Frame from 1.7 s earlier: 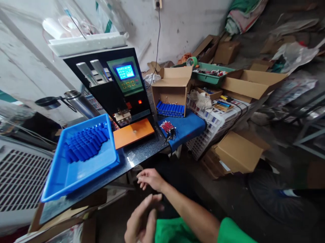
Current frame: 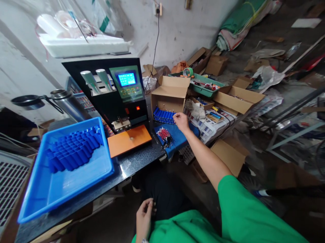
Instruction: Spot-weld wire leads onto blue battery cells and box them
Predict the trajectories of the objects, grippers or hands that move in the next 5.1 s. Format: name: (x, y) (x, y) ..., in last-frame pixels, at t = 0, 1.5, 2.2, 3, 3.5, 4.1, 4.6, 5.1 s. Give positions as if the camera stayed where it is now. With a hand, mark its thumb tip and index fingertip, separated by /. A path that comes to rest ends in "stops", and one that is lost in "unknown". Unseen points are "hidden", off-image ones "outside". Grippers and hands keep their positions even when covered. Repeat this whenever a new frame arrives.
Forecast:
thin red and black wire lead: (173, 119) (129, 169) (143, 173) (150, 153) (142, 136) (131, 134) stops
left hand: (154, 200)/(154, 199) (130, 170)/(132, 172) (102, 149)/(103, 141) (130, 139)/(128, 137) (133, 138)/(133, 138) (132, 139)/(131, 136) stops
right hand: (174, 116)/(174, 117) (130, 168)/(132, 169) (143, 171)/(144, 172) (149, 153)/(150, 155) (142, 133)/(144, 135) (129, 132)/(130, 135) stops

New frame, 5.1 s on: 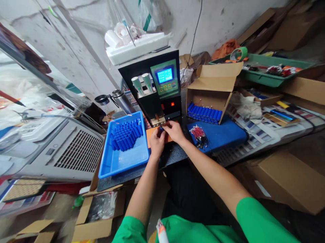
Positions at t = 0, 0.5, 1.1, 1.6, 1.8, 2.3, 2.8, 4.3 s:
thin red and black wire lead: (163, 126) (165, 129) (168, 130) (166, 134) (165, 135) (168, 131) (168, 129) (163, 125)
left hand: (165, 130)/(164, 127) (164, 130)/(164, 128) (161, 139)/(162, 139) (164, 137)/(165, 139) (166, 136)/(166, 137) (168, 137)/(168, 132) (165, 134)/(163, 129) (164, 130)/(164, 125)
right hand: (163, 125)/(163, 127) (166, 127)/(167, 129) (168, 128)/(170, 131) (166, 133)/(168, 134) (166, 134)/(167, 135) (170, 128)/(171, 130) (170, 126)/(172, 130) (163, 124)/(164, 127)

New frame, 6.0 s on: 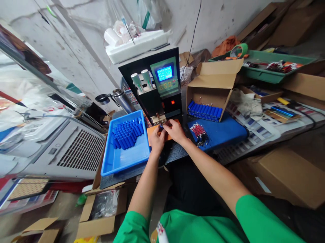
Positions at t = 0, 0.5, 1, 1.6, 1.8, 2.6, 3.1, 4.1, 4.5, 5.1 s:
blue battery cell: (161, 128) (164, 126) (191, 104) (196, 104) hidden hidden hidden hidden hidden hidden
thin red and black wire lead: hidden hidden hidden hidden hidden hidden hidden (162, 143) (164, 136) (163, 135)
left hand: (165, 128)/(165, 125) (165, 129)/(164, 124) (167, 129)/(165, 127) (167, 129)/(166, 127) (167, 128)/(166, 127) (167, 128)/(166, 127) (170, 130)/(169, 128) (163, 144)/(163, 147) (142, 135)/(140, 129) (141, 133)/(142, 130)
right hand: (164, 125)/(164, 126) (165, 127)/(164, 124) (188, 106)/(188, 103) (194, 102)/(192, 100) (203, 112)/(201, 114) (204, 115)/(205, 119) unknown

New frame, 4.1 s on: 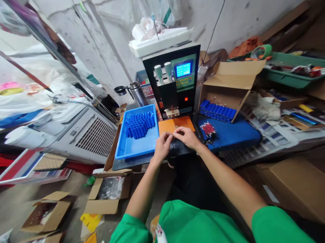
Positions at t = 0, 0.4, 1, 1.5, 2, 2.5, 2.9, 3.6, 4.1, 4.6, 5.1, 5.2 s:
blue battery cell: hidden hidden (152, 123) (168, 120) (172, 121) (173, 121) (172, 122) (172, 121) (172, 121) (173, 121) (177, 121) (177, 121)
thin red and black wire lead: (173, 134) (174, 128) (173, 128) (182, 122) (181, 121) (177, 117) (176, 117) (175, 117) (175, 117) (177, 121) (180, 123) (180, 123)
left hand: (174, 135)/(173, 138) (153, 126)/(152, 120) (152, 125)/(153, 121) (172, 121)/(171, 119) (177, 122)/(177, 122) (177, 122)/(176, 119) (176, 122)/(176, 120) (177, 122)/(176, 120) (176, 122)/(176, 120) (177, 122)/(176, 121) (171, 126)/(171, 126) (172, 129)/(172, 127)
right hand: (173, 134)/(174, 135) (175, 127)/(177, 128) (176, 126)/(177, 127) (183, 119)/(184, 122) (181, 118)/(182, 120) (177, 116)/(176, 118) (176, 116)/(176, 118) (176, 116)/(176, 118) (175, 116)/(175, 118) (178, 120)/(180, 123) stops

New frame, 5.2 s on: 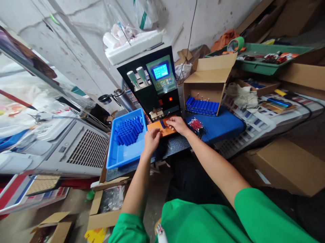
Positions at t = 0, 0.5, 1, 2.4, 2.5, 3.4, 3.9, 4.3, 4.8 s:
thin red and black wire lead: (167, 125) (163, 129) (164, 128) (167, 121) (167, 120) (162, 120) stops
left hand: (161, 132)/(161, 130) (162, 130)/(163, 131) (164, 129)/(165, 131) (164, 124)/(164, 124) stops
right hand: (165, 121)/(169, 125) (163, 127)/(165, 127) (164, 128)/(165, 128) (166, 118)/(169, 121) (166, 118)/(169, 121) (161, 119)/(162, 121) stops

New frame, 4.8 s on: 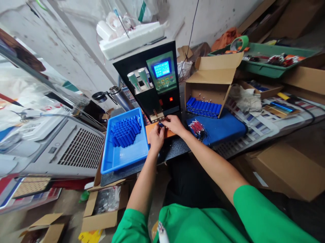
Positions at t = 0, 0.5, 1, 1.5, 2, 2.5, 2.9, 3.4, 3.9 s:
blue battery cell: (160, 126) (161, 125) (166, 124) (193, 101) (195, 101) hidden hidden hidden hidden
thin red and black wire lead: hidden hidden hidden hidden hidden hidden (197, 111) (188, 118) (172, 129)
left hand: (164, 127)/(163, 124) (164, 127)/(164, 125) (165, 128)/(165, 122) (167, 127)/(165, 125) (167, 127)/(165, 125) (167, 127)/(166, 125) (167, 127)/(166, 125) (170, 129)/(169, 126) (172, 134)/(171, 132)
right hand: (161, 121)/(163, 124) (167, 124)/(166, 120) (165, 125)/(166, 125) (192, 100)/(192, 97) (193, 101)/(192, 99) (193, 115)/(196, 119) (198, 109)/(199, 112) (186, 105)/(189, 111) (171, 117)/(174, 122)

